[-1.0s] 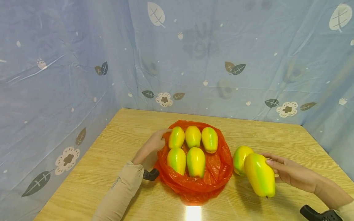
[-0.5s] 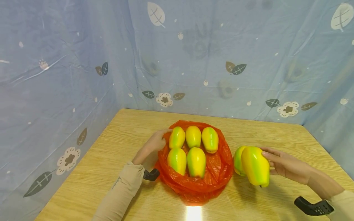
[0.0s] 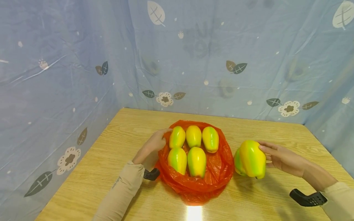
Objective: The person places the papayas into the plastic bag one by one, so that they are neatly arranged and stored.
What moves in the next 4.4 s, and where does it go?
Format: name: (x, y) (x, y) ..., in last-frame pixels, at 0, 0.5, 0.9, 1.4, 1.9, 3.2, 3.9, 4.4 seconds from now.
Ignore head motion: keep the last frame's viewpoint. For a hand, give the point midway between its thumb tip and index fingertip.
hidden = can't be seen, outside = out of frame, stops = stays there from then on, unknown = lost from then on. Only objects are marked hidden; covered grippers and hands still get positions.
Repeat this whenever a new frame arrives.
yellow-green papaya: (253, 159) (245, 154) (234, 149) (223, 154) (219, 159) (216, 164) stops
right hand: (262, 147) (252, 141) (242, 138) (229, 142) (223, 147) (220, 152) (232, 136) (250, 131)

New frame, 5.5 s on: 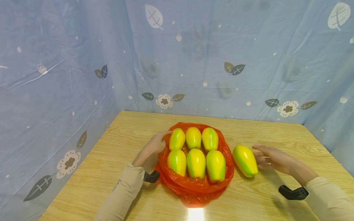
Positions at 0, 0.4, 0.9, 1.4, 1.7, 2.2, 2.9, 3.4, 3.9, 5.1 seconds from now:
yellow-green papaya: (245, 161) (245, 161) (244, 161) (246, 154) (245, 148) (237, 141) (220, 137) (210, 138) (207, 140) (207, 143)
right hand: (257, 148) (251, 151) (250, 153) (254, 145) (253, 139) (244, 132) (227, 129) (217, 130) (213, 131) (210, 132)

